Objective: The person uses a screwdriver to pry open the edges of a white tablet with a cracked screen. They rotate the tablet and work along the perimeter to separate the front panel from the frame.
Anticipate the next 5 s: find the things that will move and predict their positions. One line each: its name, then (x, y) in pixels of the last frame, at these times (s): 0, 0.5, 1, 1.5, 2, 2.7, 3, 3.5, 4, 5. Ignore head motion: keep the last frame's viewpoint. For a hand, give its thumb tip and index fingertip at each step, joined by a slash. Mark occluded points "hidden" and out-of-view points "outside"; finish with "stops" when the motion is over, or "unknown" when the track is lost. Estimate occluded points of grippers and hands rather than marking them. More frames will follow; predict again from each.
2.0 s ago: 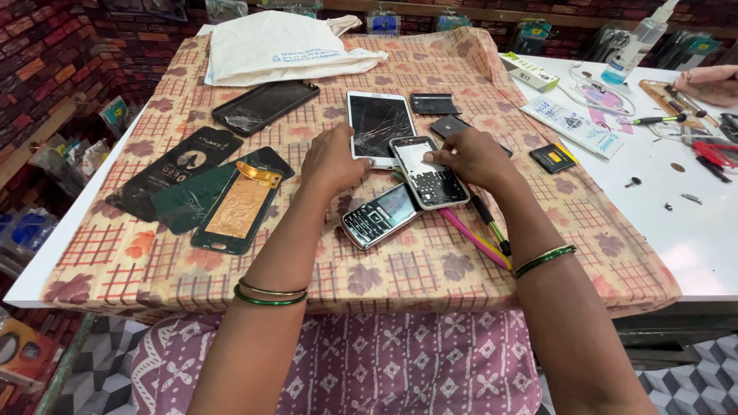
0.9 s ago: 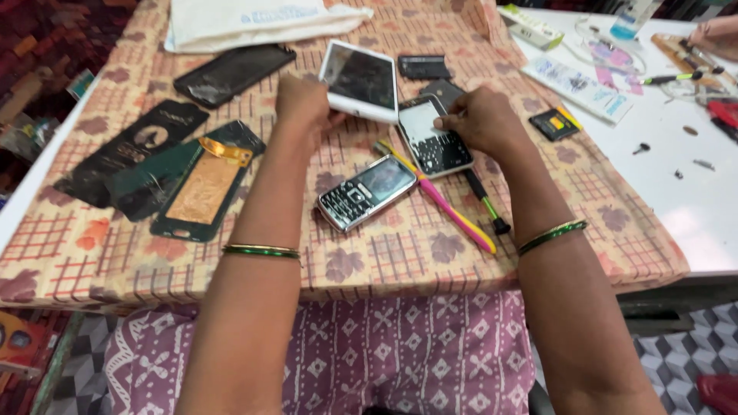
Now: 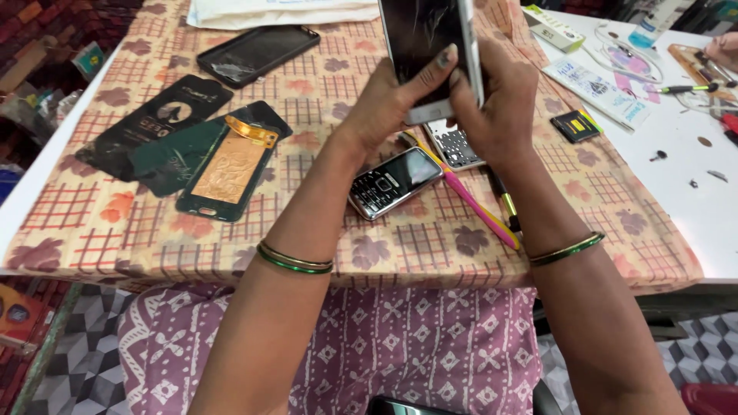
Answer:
white tablet with cracked screen: (429, 44) (401, 37) (414, 45) (460, 43) (445, 41) (443, 53) (439, 56) (438, 52) (452, 88) (416, 80)
left hand: (447, 66)/(447, 70) (404, 46)/(417, 31) (403, 73)/(429, 44) (412, 127)/(445, 27) (415, 122)/outside (419, 133)/(422, 13) (414, 137)/(411, 8) (411, 136)/outside (418, 146)/(405, 24) (338, 73)/(346, 78)
right hand: (458, 71)/(454, 60) (432, 100)/(414, 52) (422, 109)/(423, 79) (494, 56)/outside (485, 64)/(471, 23) (479, 91)/outside (468, 94)/outside (500, 54)/outside (502, 68)/(496, 66) (516, 36)/(478, 54)

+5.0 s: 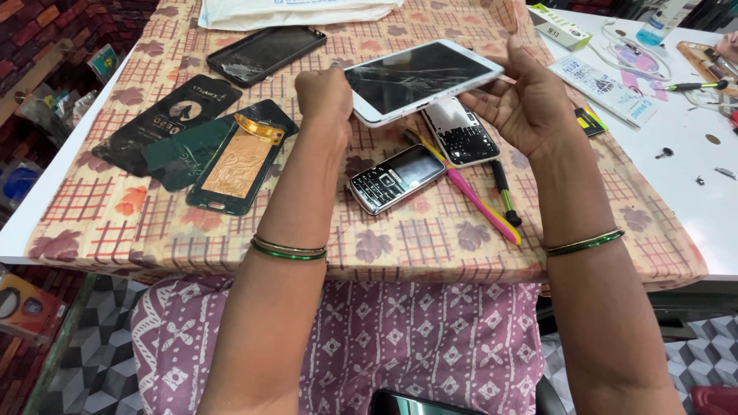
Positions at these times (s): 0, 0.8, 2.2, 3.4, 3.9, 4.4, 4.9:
white tablet with cracked screen: (417, 78) (368, 58) (405, 110) stops
black and green screwdriver: (502, 184) (502, 184) (502, 184) (473, 196) (402, 195) (391, 195) (395, 199)
left hand: (341, 73)/(348, 78) (316, 30)/(311, 38) (362, 116)/(356, 115) (357, 111)/(346, 94) stops
right hand: (516, 34)/(479, 52) (453, 72)/(427, 68) (447, 127)/(451, 114) (513, 191)/(513, 178) (467, 203)/(466, 191) (448, 202)/(453, 185) (444, 208)/(450, 194)

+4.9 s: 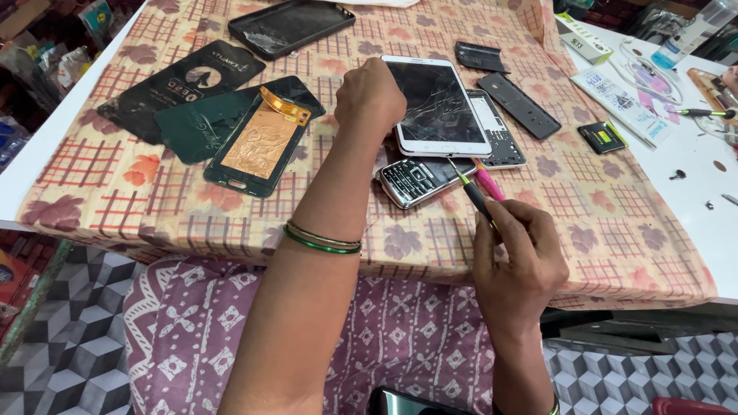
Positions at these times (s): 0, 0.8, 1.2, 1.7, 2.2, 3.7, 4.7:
white tablet with cracked screen: (434, 105) (436, 107) (436, 103) (419, 88) (453, 38) (462, 11) (457, 30)
black and green screwdriver: (479, 201) (482, 200) (477, 196) (551, 182) hidden hidden (548, 197)
left hand: (388, 101)/(380, 87) (387, 104)/(379, 88) (390, 99)/(383, 89) (381, 84)/(372, 72) (401, 43)/(407, 59) (495, 71)/outside (468, 102)/outside
right hand: (482, 213)/(493, 199) (483, 214)/(492, 192) (481, 213)/(490, 188) (564, 197)/(563, 177) (522, 124)/(517, 98) (464, 150)/(462, 111) (448, 158)/(443, 120)

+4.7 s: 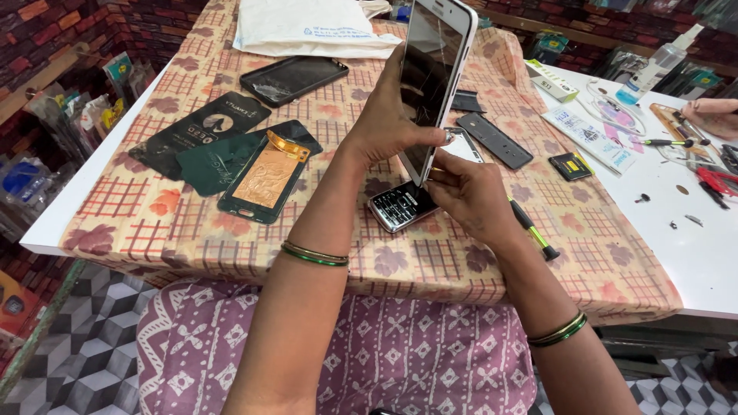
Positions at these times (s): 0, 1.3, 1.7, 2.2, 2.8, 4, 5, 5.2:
white tablet with cracked screen: (434, 83) (442, 89) (443, 90) (439, 84) (405, 40) (388, 29) (437, 92) (436, 92)
silver and black keypad phone: (409, 203) (409, 203) (409, 203) (409, 203) (416, 190) (394, 119) (335, 122) (335, 122)
left hand: (446, 140)/(411, 39) (451, 155)/(412, 41) (455, 153)/(414, 40) (455, 147)/(415, 38) (434, 93)/(382, 18) (428, 76)/(354, 1) (457, 149)/(414, 16) (456, 143)/(413, 19)
right hand: (432, 186)/(426, 155) (440, 183)/(449, 133) (444, 184)/(452, 127) (445, 177)/(464, 120) (428, 212)/(432, 186) (400, 121)/(395, 114) (474, 95)/(471, 62) (467, 99)/(468, 62)

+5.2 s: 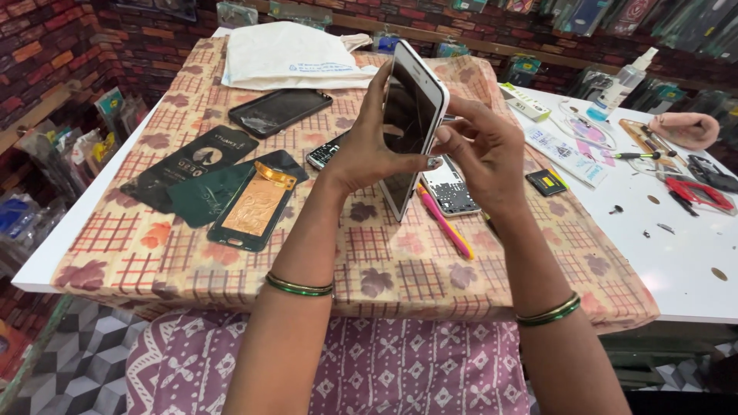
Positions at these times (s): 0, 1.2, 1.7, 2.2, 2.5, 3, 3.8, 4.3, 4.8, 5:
white tablet with cracked screen: (412, 124) (409, 135) (403, 132) stops
left hand: (434, 170)/(388, 60) (435, 168)/(400, 65) (436, 168)/(385, 55) (428, 168)/(403, 58) (435, 169)/(402, 53) (427, 164)/(400, 63) (429, 164)/(405, 56) (429, 164)/(406, 53) (430, 161)/(406, 54) (426, 148)/(407, 58)
right hand: (439, 130)/(438, 98) (437, 151)/(433, 74) (428, 154)/(422, 73) (431, 155)/(424, 72) (433, 149)/(432, 68) (420, 131)/(411, 76) (422, 118)/(415, 89) (438, 112)/(419, 83) (435, 111)/(419, 82) (440, 106)/(420, 77)

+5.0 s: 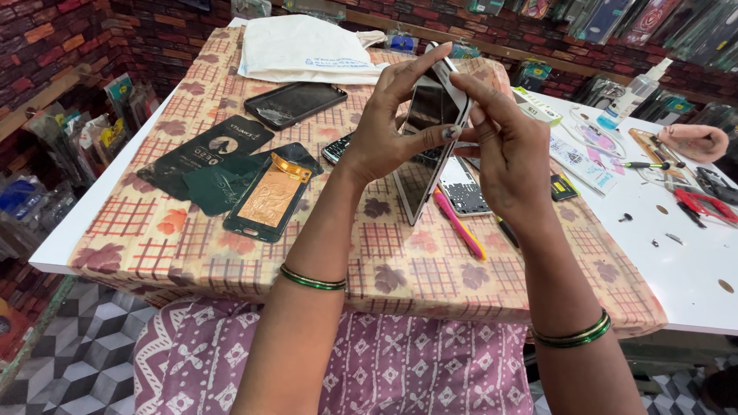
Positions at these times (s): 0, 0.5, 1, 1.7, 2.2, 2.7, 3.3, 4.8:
left hand: (454, 147)/(440, 55) (458, 154)/(441, 50) (457, 156)/(428, 50) (452, 151)/(420, 43) (452, 149)/(419, 43) (454, 151)/(418, 46) (459, 165)/(424, 49) (438, 162)/(409, 57)
right hand: (473, 105)/(455, 75) (455, 112)/(454, 79) (465, 108)/(455, 80) (466, 119)/(452, 83) (457, 127)/(447, 84) (457, 122)/(452, 85) (472, 118)/(466, 84) (477, 222)/(477, 220)

